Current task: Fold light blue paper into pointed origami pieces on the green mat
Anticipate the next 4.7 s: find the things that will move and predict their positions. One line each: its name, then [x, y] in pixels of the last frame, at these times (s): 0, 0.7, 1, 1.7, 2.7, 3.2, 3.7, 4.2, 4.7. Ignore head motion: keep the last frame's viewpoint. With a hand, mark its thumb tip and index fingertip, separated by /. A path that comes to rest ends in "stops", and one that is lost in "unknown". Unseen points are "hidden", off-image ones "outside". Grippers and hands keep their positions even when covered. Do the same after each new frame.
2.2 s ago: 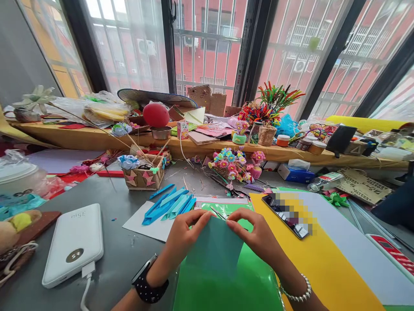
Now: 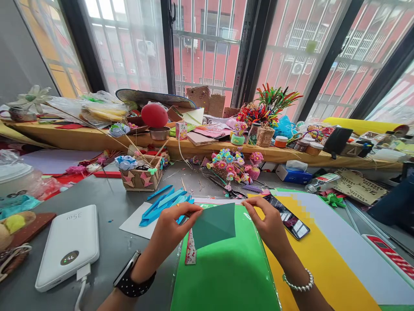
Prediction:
light blue paper sheet: [214, 225] [215, 225] [212, 215] [217, 228] [217, 223] [216, 221] [213, 202] [227, 190] hidden
left hand: [202, 214]/[205, 215] [201, 209]/[202, 212] [198, 207]/[197, 198] [226, 249]/[216, 203] [206, 212]/[197, 199] [208, 218]/[205, 200] [204, 202]/[207, 187] [224, 193]/[225, 197] [224, 197]/[224, 196]
right hand: [245, 205]/[242, 206] [232, 217]/[231, 222] [230, 219]/[230, 228] [221, 226]/[227, 235] [236, 210]/[235, 218] [221, 203]/[220, 199] [221, 197]/[218, 197] [232, 191]/[227, 188] [235, 194]/[226, 191]

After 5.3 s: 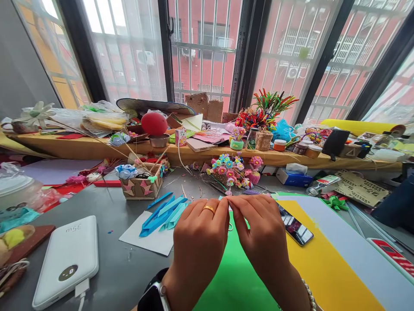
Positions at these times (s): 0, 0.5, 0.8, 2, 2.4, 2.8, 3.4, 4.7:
light blue paper sheet: hidden hidden [222, 261] [230, 275] [230, 274] [231, 270] [225, 266] [219, 241]
left hand: [227, 208]/[228, 206] [223, 211]/[226, 214] [222, 233]/[224, 240] [227, 237]/[227, 242] [229, 235]/[228, 240] [228, 234]/[227, 237] [223, 237]/[223, 239] [200, 230]/[198, 234]
right hand: [235, 205]/[227, 202] [233, 211]/[227, 210] [236, 236]/[235, 241] [238, 239]/[244, 246] [238, 238]/[245, 244] [237, 238]/[243, 243] [237, 246]/[243, 244] [232, 227]/[237, 229]

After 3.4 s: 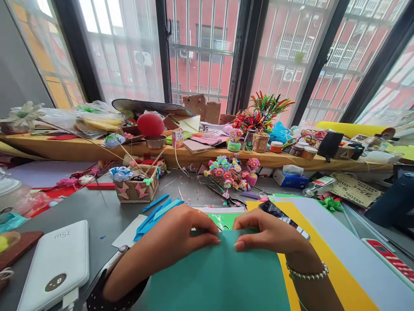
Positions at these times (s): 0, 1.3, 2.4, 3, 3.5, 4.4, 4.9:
light blue paper sheet: [222, 272] [216, 246] [215, 237] [214, 239] [219, 243] [220, 236] [227, 254]
left hand: [219, 242]/[220, 244] [197, 234]/[195, 238] [196, 227]/[194, 226] [195, 229]/[195, 228] [202, 235]/[197, 236] [183, 214]/[201, 225] [212, 241]/[210, 244]
right hand: [234, 251]/[240, 248] [229, 231]/[234, 232] [242, 227]/[239, 230] [242, 229]/[239, 232] [244, 228]/[241, 229] [244, 225]/[241, 226] [237, 233]/[237, 235]

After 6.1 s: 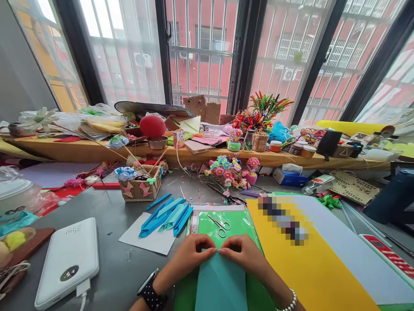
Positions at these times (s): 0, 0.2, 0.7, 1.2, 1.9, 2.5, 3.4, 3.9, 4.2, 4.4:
light blue paper sheet: [221, 283] [218, 279] [216, 271] [219, 271] [221, 276] [223, 274] [217, 248] [222, 240] stops
left hand: [217, 249]/[216, 254] [213, 241]/[212, 247] [209, 237]/[207, 243] [211, 237]/[209, 246] [214, 239]/[213, 245] [215, 239]/[215, 246] [203, 226]/[207, 225] [215, 246]/[208, 214] [223, 266]/[221, 222] [225, 268]/[222, 222]
right hand: [220, 250]/[218, 255] [224, 244]/[223, 249] [227, 237]/[228, 243] [228, 232]/[228, 240] [223, 240]/[222, 245] [224, 240]/[223, 244] [237, 228]/[233, 231] [231, 233]/[242, 242] [228, 233]/[239, 242] [226, 233]/[238, 243]

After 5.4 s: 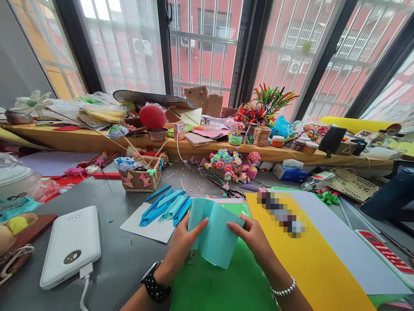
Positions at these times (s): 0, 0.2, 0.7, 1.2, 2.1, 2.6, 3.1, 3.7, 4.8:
light blue paper sheet: [215, 232] [215, 228] [218, 230] [218, 194] [222, 201] [217, 228] [217, 245] [218, 247] [215, 216]
left hand: [208, 219]/[206, 210] [204, 216]/[204, 214] [209, 218]/[208, 211] [203, 186]/[208, 178] [214, 191]/[215, 195] [214, 201]/[213, 205] [218, 222]/[212, 225] [219, 224]/[214, 223] [201, 208]/[197, 205]
right hand: [229, 223]/[230, 227] [235, 218]/[232, 219] [224, 215]/[224, 214] [220, 187]/[218, 188] [224, 191]/[221, 192] [222, 199]/[219, 202] [222, 227]/[230, 229] [224, 225]/[231, 227] [245, 188]/[248, 187]

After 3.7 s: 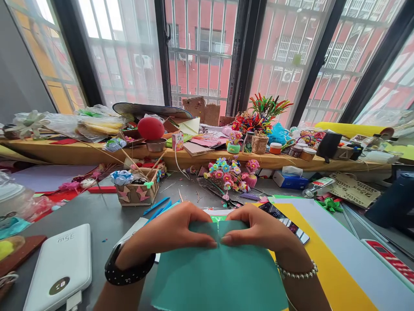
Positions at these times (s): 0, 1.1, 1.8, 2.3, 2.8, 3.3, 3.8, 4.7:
light blue paper sheet: [219, 270] [215, 233] [224, 191] [226, 191] [226, 189] [226, 197] [228, 196] [224, 187]
left hand: [219, 244]/[214, 241] [200, 226]/[196, 222] [198, 183]/[199, 181] [191, 180]/[190, 183] [192, 180]/[189, 179] [200, 190]/[195, 185] [198, 187]/[193, 183] [196, 185]/[191, 180]
right hand: [224, 245]/[233, 245] [245, 202]/[248, 200] [257, 186]/[254, 183] [262, 183]/[259, 180] [262, 182]/[260, 179] [259, 191]/[257, 189] [257, 187]/[255, 187] [256, 190]/[253, 185]

